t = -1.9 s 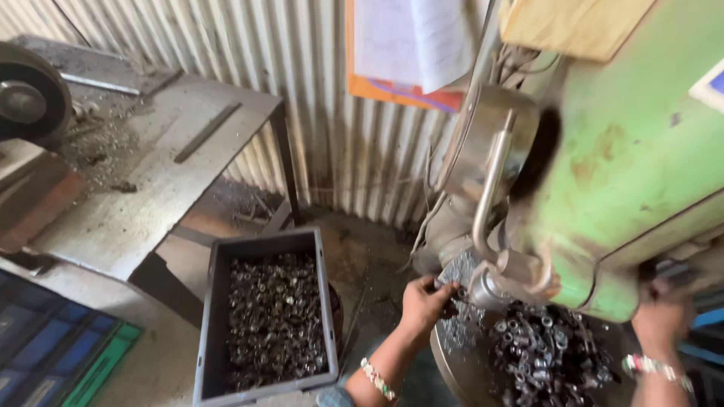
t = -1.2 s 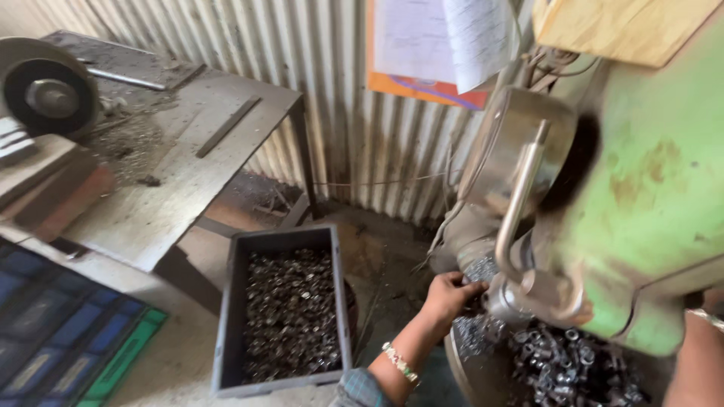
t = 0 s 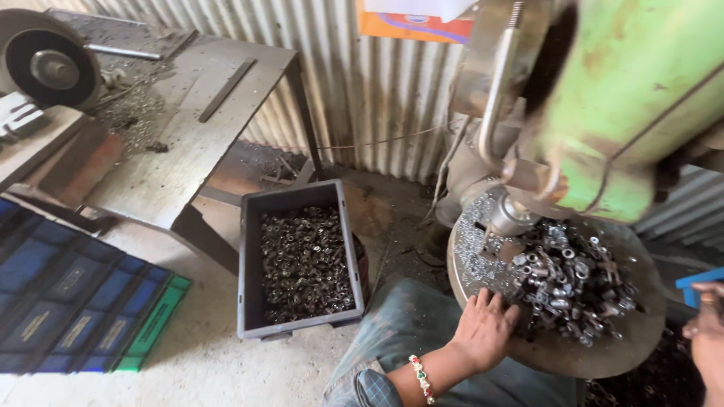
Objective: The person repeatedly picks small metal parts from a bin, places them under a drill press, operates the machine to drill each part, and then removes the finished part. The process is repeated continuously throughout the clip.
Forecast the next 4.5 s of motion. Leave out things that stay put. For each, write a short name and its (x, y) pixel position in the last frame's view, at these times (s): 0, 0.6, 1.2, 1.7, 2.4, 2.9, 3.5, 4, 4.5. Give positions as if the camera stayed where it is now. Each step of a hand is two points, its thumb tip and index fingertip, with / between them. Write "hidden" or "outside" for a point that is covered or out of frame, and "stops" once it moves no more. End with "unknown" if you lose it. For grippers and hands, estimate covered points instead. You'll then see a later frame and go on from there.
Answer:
drill press feed lever: hidden outside outside outside outside (704, 209) outside outside outside
small dark metal part: hidden (457, 241) (471, 227) (474, 232) (466, 228) (472, 234) (397, 219) hidden hidden
left hand: (506, 334)/(509, 316) (460, 244)/(460, 234) (471, 229)/(475, 220) (474, 232)/(475, 226) (469, 214)/(463, 226) (477, 224)/(473, 233) (397, 220)/(397, 226) (527, 325)/(516, 308) (467, 258)/(458, 257)
right hand: (695, 290)/(683, 289) (691, 285)/(685, 285) (686, 275)/(677, 273) (671, 159)/(674, 157) (680, 274)/(682, 272) (662, 201)/(669, 202) (636, 265)/(656, 266) (657, 283)/(683, 293) (651, 282)/(668, 289)

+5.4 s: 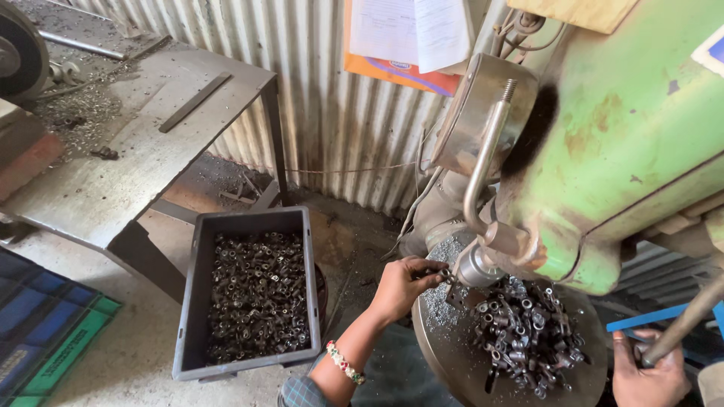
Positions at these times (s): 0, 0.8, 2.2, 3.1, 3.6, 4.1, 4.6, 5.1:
drill press feed lever: (686, 320) hidden hidden (661, 345) (648, 356) (673, 336) (686, 312) (688, 316)
small dark metal part: hidden hidden hidden hidden hidden (438, 304) (407, 271) (444, 275)
left hand: (440, 279)/(444, 265) (445, 271)/(447, 270) (450, 261)/(445, 267) (481, 332)/(468, 314) (487, 355)/(468, 326) (450, 310)/(441, 292) (421, 270)/(418, 266) (445, 266)/(446, 267)
right hand: (616, 330)/(632, 341) (610, 222)/(621, 224) (623, 227)/(620, 233) (609, 337)/(634, 339) (615, 332)/(634, 329) (613, 339)/(640, 341) (612, 334)/(639, 335) (613, 323)/(638, 326)

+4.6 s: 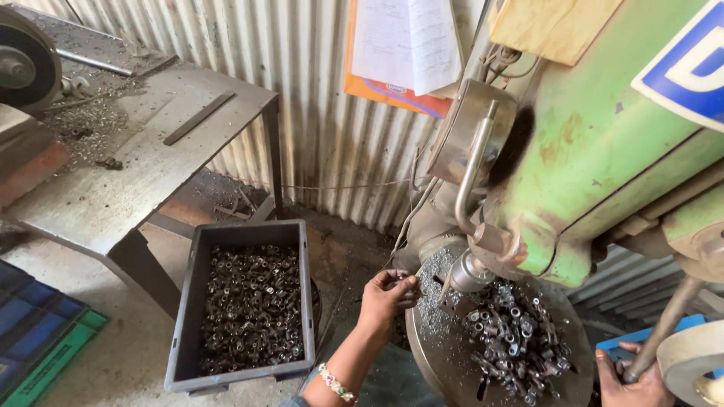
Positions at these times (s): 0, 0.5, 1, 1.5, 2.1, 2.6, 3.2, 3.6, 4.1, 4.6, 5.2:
drill press feed lever: (665, 324) (667, 328) (669, 319) (671, 311) (652, 308) (606, 265) (663, 281) (643, 317) (620, 360) (664, 290) (662, 299)
small dark metal part: (402, 284) (437, 288) (438, 286) (413, 275) (428, 286) (430, 278) hidden hidden hidden hidden hidden
small dark metal part: hidden hidden hidden hidden hidden hidden hidden hidden hidden (426, 318) (421, 286)
left hand: (415, 282)/(412, 278) (437, 278)/(439, 280) (437, 278)/(439, 280) (423, 268)/(415, 280) (436, 274)/(432, 285) (432, 267)/(428, 277) (458, 353)/(451, 342) (477, 367)/(462, 346) (479, 364)/(464, 349) (423, 308)/(420, 306) (422, 280)/(423, 282)
right hand: (598, 347)/(623, 348) (598, 336)/(622, 339) (598, 233)/(602, 235) (614, 351)/(613, 351) (605, 312)/(602, 311) (597, 261)/(595, 263) (587, 341)/(616, 347) (589, 344)/(600, 368) (594, 342)/(605, 358) (592, 342)/(613, 362) (589, 343)/(613, 354)

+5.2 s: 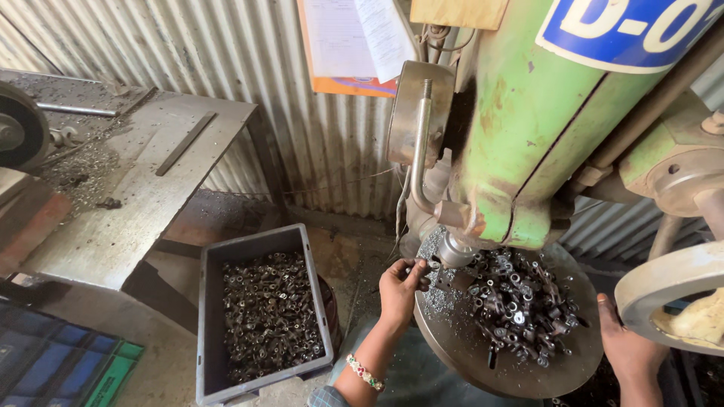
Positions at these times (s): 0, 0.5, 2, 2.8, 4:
drill press feed lever: (664, 240) (658, 267) (656, 266) (646, 250) hidden
left hand: (422, 261)/(424, 263) (436, 264)/(440, 263) (426, 256)/(425, 267) (408, 252)/(410, 264) (473, 344)/(481, 327)
right hand: (598, 295)/(623, 302) (599, 291)/(623, 290) (614, 292)/(609, 292) (604, 251)/(596, 249) (602, 277)/(601, 282)

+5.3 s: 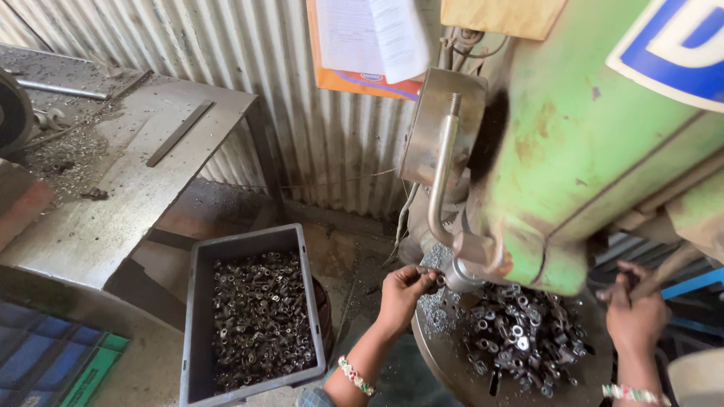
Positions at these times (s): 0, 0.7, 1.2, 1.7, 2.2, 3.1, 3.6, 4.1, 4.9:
drill press feed lever: (665, 271) (676, 281) (669, 275) (626, 246) hidden hidden (673, 262) (673, 269) (638, 245)
small dark metal part: (438, 280) (408, 278) (423, 271) (428, 279) hidden hidden hidden hidden hidden
small dark metal part: hidden hidden hidden hidden hidden hidden (403, 285) (429, 278) (435, 282)
left hand: (431, 275)/(436, 275) (407, 262)/(406, 277) (421, 262)/(413, 275) (435, 270)/(437, 279) (383, 259)/(390, 261) (459, 369)/(472, 353) (417, 286)/(409, 277) (420, 281)/(428, 269) (431, 281)/(434, 278)
right hand: (618, 273)/(622, 267) (621, 310)/(619, 309) (611, 325)/(618, 320) (607, 229)/(618, 229) (594, 298)/(596, 298) (605, 315)/(618, 317) (607, 311)/(633, 316) (605, 315)/(623, 319) (612, 212)/(614, 215)

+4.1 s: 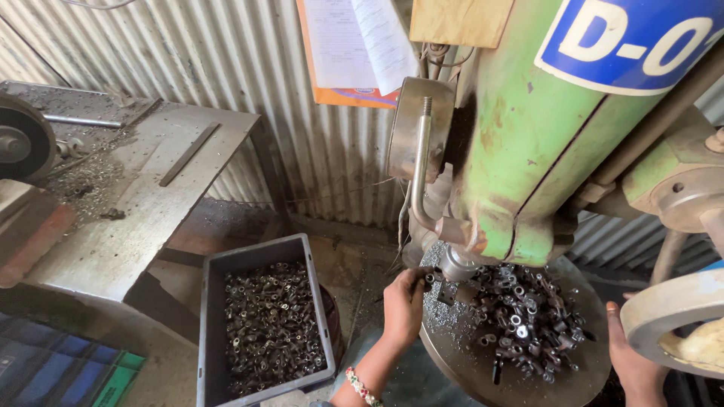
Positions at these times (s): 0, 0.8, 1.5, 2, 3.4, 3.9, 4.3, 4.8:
drill press feed lever: (669, 256) (633, 234) (664, 253) (663, 284) (659, 264) (642, 314) (654, 289) (670, 256)
small dark metal part: hidden hidden hidden hidden hidden hidden (426, 310) (430, 274)
left hand: (421, 280)/(428, 269) (433, 281)/(437, 278) (420, 264)/(415, 278) (416, 270)/(419, 281) (415, 268)/(421, 271) (487, 355)/(477, 337) (439, 312)/(428, 304) (433, 282)/(428, 266)
right hand: (607, 306)/(626, 309) (605, 205)/(608, 207) (620, 313)/(610, 306) (618, 303)/(613, 302) (608, 276)/(600, 275) (616, 310)/(631, 314) (612, 306)/(630, 310) (608, 310)/(637, 317)

